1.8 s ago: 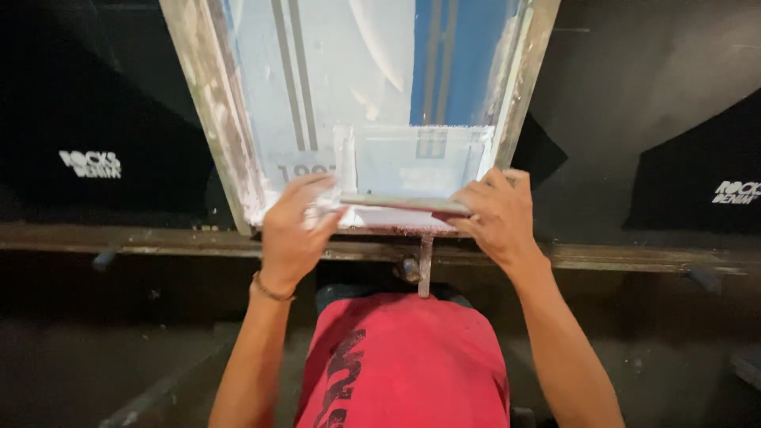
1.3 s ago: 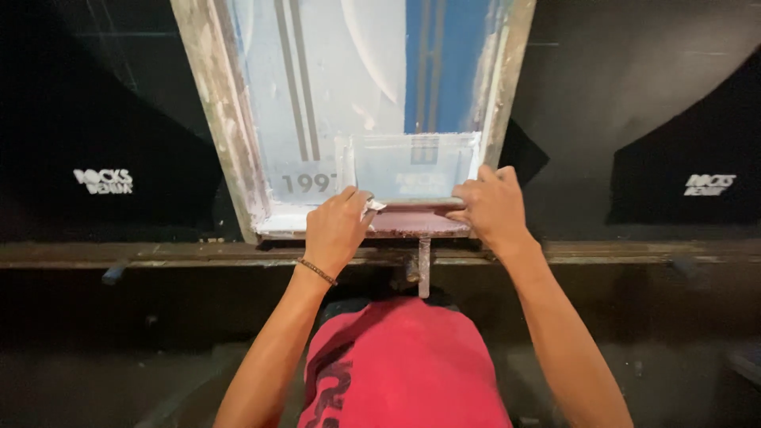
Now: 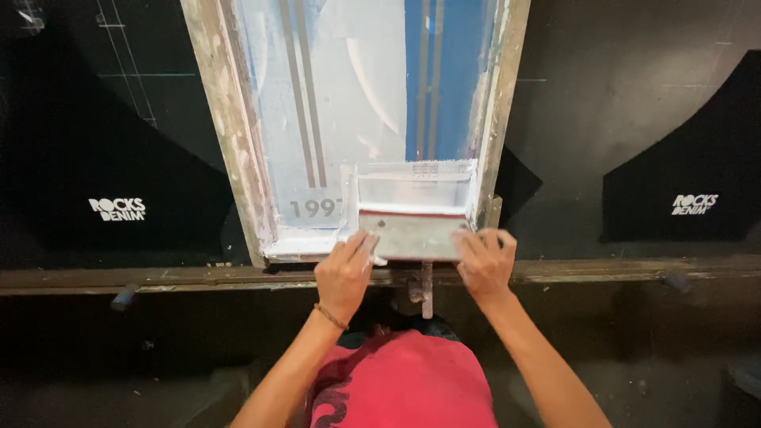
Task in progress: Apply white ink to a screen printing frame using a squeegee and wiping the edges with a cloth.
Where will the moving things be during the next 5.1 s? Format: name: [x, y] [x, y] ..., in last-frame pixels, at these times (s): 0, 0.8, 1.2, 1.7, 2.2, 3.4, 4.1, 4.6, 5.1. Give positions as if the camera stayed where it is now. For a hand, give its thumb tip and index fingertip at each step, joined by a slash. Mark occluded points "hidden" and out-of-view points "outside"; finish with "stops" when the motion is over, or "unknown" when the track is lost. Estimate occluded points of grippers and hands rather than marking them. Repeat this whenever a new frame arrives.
metal squeegee with red blade: [414, 234] [412, 201] [410, 244] [408, 256] [408, 263] [485, 188] [485, 168] [484, 164] [505, 162]
wooden screen printing frame: [360, 125] [360, 125] [360, 125] [360, 125] [360, 125] [361, 86] [367, 87] [388, 109] [356, 118]
small white cloth: [377, 258] [366, 231] [373, 275] [373, 283] [367, 288] [219, 200] [237, 206] [238, 203] [229, 210]
left hand: [371, 248]/[374, 233] [368, 222]/[371, 205] [368, 256]/[373, 245] [372, 272]/[374, 258] [367, 276]/[372, 263] [221, 188]/[223, 185] [238, 184]/[245, 184] [242, 176]/[250, 176] [226, 186]/[231, 172]
right hand: [467, 252]/[459, 242] [479, 208]/[459, 203] [466, 251]/[450, 242] [462, 262]/[451, 257] [458, 273]/[449, 267] [488, 214]/[500, 205] [497, 190]/[508, 215] [492, 186]/[508, 214] [505, 187]/[516, 203]

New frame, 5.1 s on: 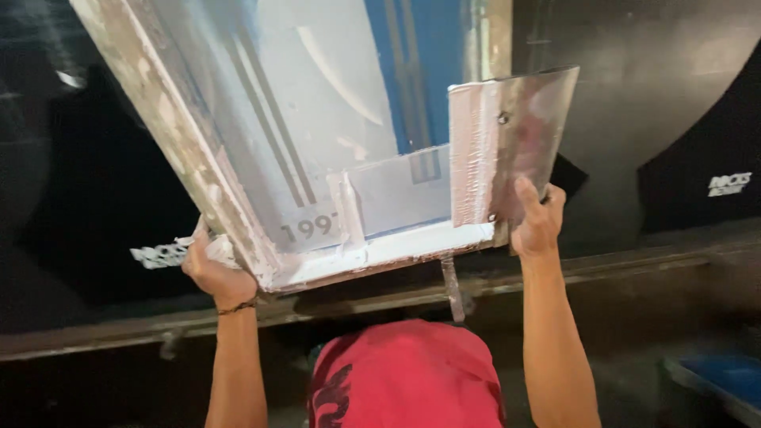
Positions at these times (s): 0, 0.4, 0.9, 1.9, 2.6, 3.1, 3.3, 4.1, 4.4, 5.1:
metal squeegee with red blade: [505, 151] [511, 164] [502, 168] [485, 170] [397, 221] [395, 232] [395, 243] [403, 233] [405, 217] [411, 259]
small white cloth: [214, 248] [217, 251] [218, 250] [221, 242] [249, 255] [336, 237] [340, 248] [345, 236] [357, 246] [367, 286]
left hand: [207, 224]/[211, 208] [211, 224]/[212, 209] [213, 223]/[213, 210] [208, 220]/[213, 205] [252, 228]/[259, 237] [340, 241]/[339, 229] [345, 251]/[339, 241] [354, 243]/[347, 229] [358, 246]/[356, 225] [367, 279]/[365, 272]
right hand: [509, 178]/[524, 193] [515, 187]/[519, 223] [507, 191]/[519, 228] [508, 200]/[497, 196] [425, 230]/[456, 237] [430, 238]/[441, 221] [423, 242]/[435, 227] [425, 237]/[448, 219] [451, 202]/[457, 204] [472, 255]/[452, 249]

